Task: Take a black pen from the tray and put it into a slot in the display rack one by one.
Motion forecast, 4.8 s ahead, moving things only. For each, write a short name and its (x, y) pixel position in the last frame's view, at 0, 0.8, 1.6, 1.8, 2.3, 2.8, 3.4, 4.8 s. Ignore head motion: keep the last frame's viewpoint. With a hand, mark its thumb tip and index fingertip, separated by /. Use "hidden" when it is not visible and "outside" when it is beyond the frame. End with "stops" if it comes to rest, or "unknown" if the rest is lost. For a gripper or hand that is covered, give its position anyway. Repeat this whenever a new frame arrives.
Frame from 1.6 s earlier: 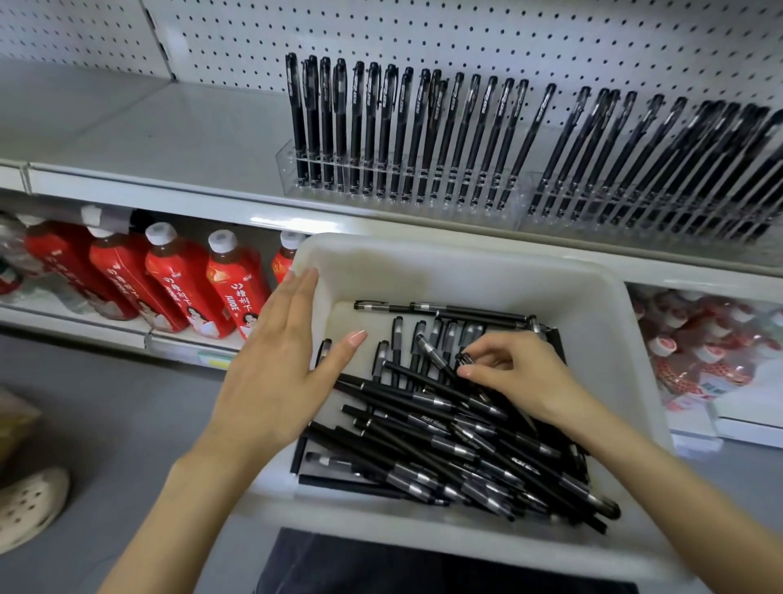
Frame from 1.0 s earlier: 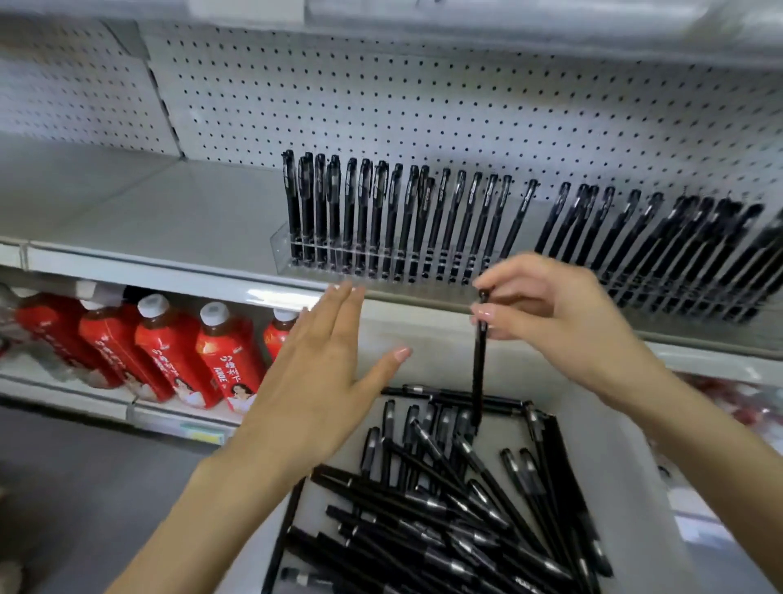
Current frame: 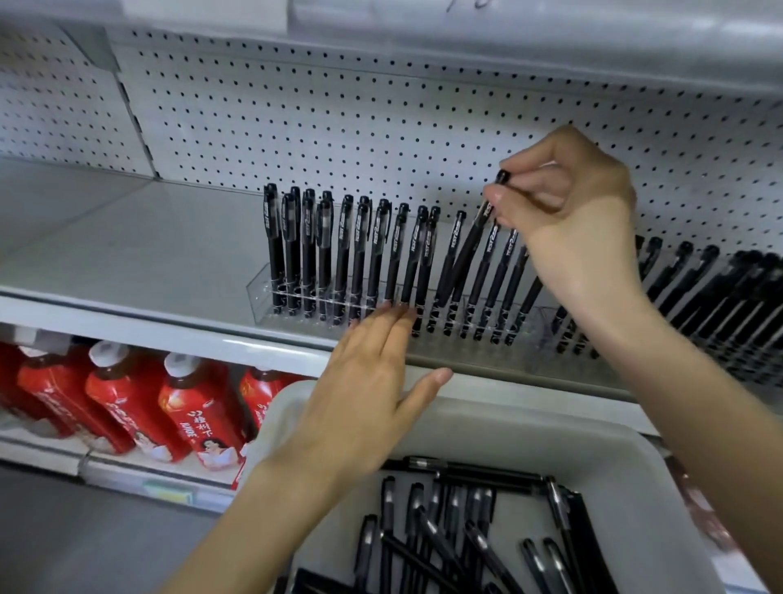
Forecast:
black pen: (470, 245) (453, 258) (447, 276) stops
black pen: hidden hidden hidden outside outside outside (553, 309) (466, 285)
left hand: (450, 367)/(419, 300) (448, 363)/(417, 300) (442, 369)/(408, 293) (366, 423)/(331, 347) (382, 491)/(320, 389) (386, 504)/(320, 394) (469, 386)/(437, 305) (468, 394)/(432, 303)
right hand: (483, 181)/(504, 171) (457, 205)/(474, 191) (461, 244)/(468, 218) (462, 433)/(464, 418) (462, 553)/(480, 545) (461, 587)/(480, 576) (565, 230)/(602, 204) (486, 240)/(492, 207)

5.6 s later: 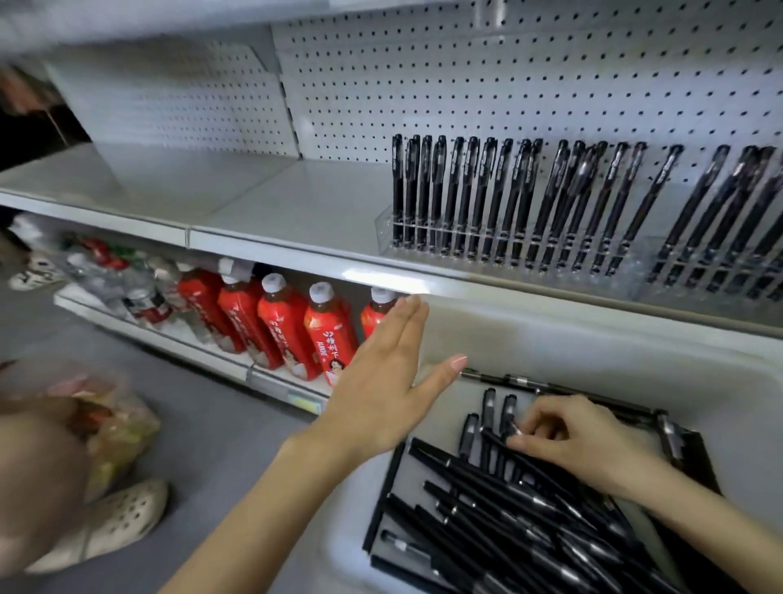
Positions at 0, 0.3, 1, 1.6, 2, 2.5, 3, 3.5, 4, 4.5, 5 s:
black pen: (544, 465) (540, 451) (680, 140) (614, 176) (586, 202) (584, 212) stops
black pen: (538, 473) (538, 473) (538, 473) (538, 473) (538, 473) (538, 473) (540, 474) (543, 476) (521, 424) (511, 343) (649, 191)
left hand: (465, 360)/(430, 291) (463, 354)/(428, 292) (582, 268)/(558, 224) (574, 273)/(550, 229) (574, 270)/(553, 219) (546, 275)/(528, 225) (438, 397)/(399, 314) (446, 403)/(399, 315) (477, 404)/(474, 336) (482, 349)/(477, 353) (595, 270)/(569, 268)
right hand: (500, 446)/(525, 447) (504, 457)/(515, 432) (723, 74)/(765, 32) (631, 131)/(650, 103) (599, 154)/(608, 131) (588, 180)/(594, 155) (500, 454)/(508, 448) (496, 461)/(508, 462) (494, 417)/(496, 416) (561, 340)/(563, 337) (694, 131)/(741, 84)

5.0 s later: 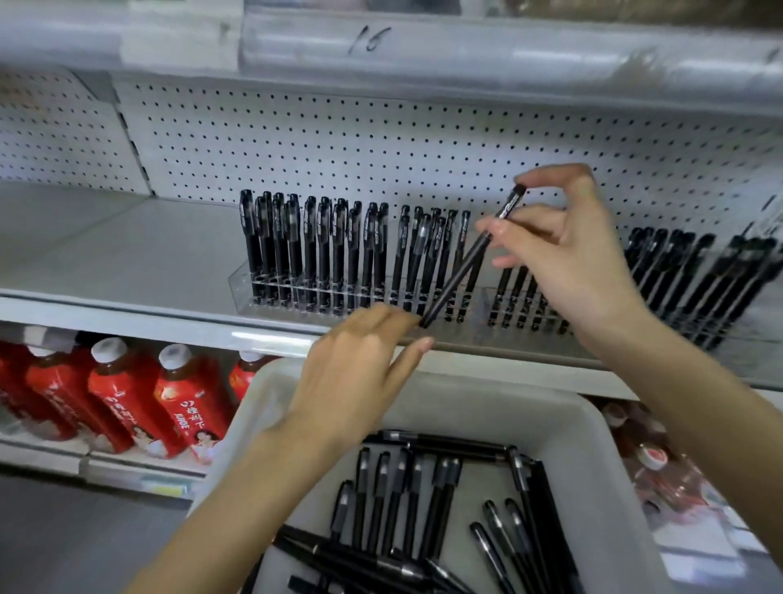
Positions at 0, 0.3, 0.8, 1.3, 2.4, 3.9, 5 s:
black pen: (471, 257) (475, 230) (452, 260) (448, 263) (446, 270) stops
black pen: (450, 449) (450, 449) (450, 449) (450, 449) (444, 451) (458, 489) (440, 499)
left hand: (432, 334)/(417, 326) (421, 336)/(397, 311) (422, 339)/(403, 301) (422, 335)/(410, 286) (316, 423)/(288, 350) (325, 415)/(295, 346) (325, 414)/(293, 347)
right hand: (490, 215)/(517, 180) (478, 201)/(502, 164) (453, 238)/(462, 212) (452, 231)/(456, 206) (448, 456)/(450, 443) (492, 456)/(486, 455) (450, 486)/(459, 488)

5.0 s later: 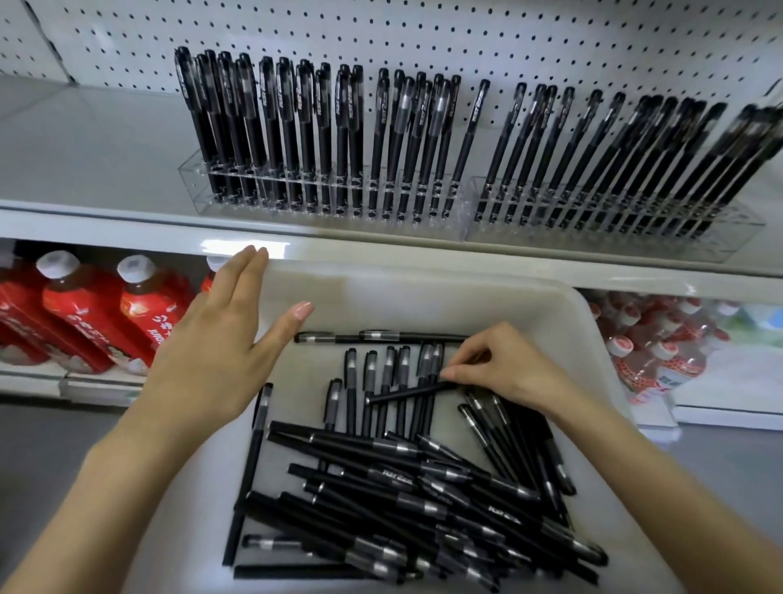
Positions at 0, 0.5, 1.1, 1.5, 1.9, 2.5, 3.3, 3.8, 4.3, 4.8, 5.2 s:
black pen: (425, 389) (414, 370) (460, 231) (483, 136) (471, 125) (447, 155) stops
black pen: (496, 436) (496, 436) (496, 436) (496, 436) (496, 436) (496, 436) (496, 436) (496, 436) (498, 438) (502, 442) (495, 248)
left hand: (305, 304)/(264, 240) (309, 304)/(265, 247) (451, 251)/(477, 219) (456, 195)/(456, 193) (428, 221)/(403, 204) (430, 218)/(410, 179) (330, 295)/(310, 240) (341, 309)/(311, 249) (347, 312)/(314, 250) (345, 313)/(311, 251) (412, 239)/(387, 178)
right hand: (436, 375)/(443, 377) (425, 375)/(435, 377) (466, 219)/(460, 189) (480, 100)/(530, 8) (468, 98)/(504, 28) (441, 144)/(458, 81) (413, 354)/(419, 354) (454, 395)/(462, 402) (466, 378)/(469, 395) (459, 411)/(471, 396) (513, 184)/(522, 168)

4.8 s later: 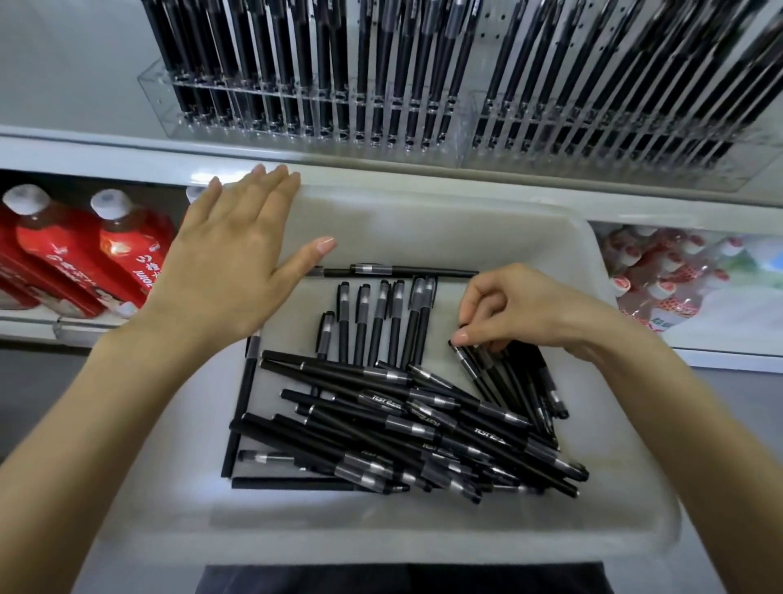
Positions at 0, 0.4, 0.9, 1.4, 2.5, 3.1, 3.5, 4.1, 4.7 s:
black pen: (491, 371) (492, 159) (497, 11) (463, 67) stops
black pen: (339, 367) (339, 367) hidden hidden (349, 365) (355, 358) (410, 132) (554, 32) (540, 38)
left hand: (328, 237)/(291, 173) (398, 147)/(372, 83) (441, 138)/(420, 106) (434, 142)/(417, 108) (270, 385)/(259, 304) (250, 382)/(247, 268) (404, 176)/(413, 98) (528, 86)/(509, 74) (491, 161)/(461, 131)
right hand: (448, 342)/(461, 327) (514, 78)/(525, 59) outside outside (374, 376)/(384, 375) (380, 350)/(385, 345) (408, 44)/(427, 36) outside outside

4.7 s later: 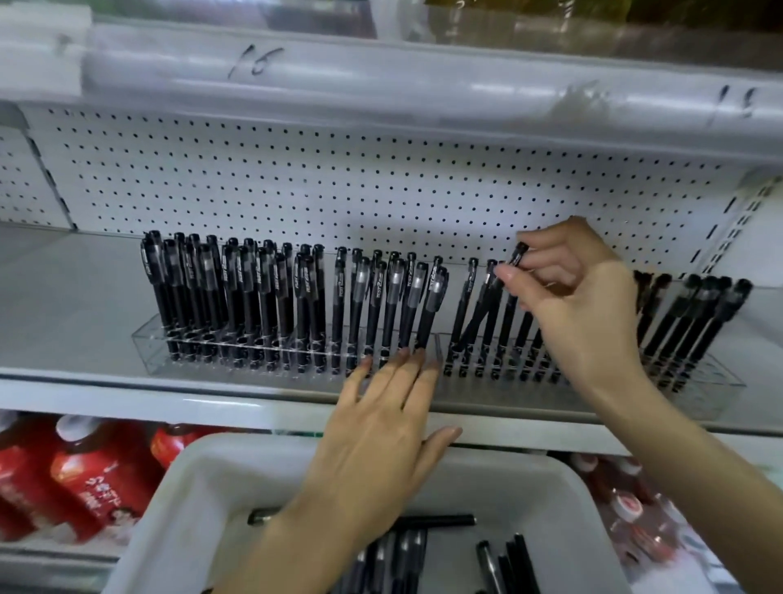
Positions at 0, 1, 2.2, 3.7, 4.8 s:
black pen: (489, 300) (463, 320) stops
black pen: hidden outside outside (531, 382) (496, 322)
left hand: (456, 419)/(428, 376) (377, 498)/(367, 408) (354, 518)/(341, 432) (491, 429)/(483, 426) (464, 414)/(435, 367)
right hand: (496, 263)/(518, 245) (424, 488)/(428, 470) outside (540, 327)/(545, 308) (496, 294)/(508, 262)

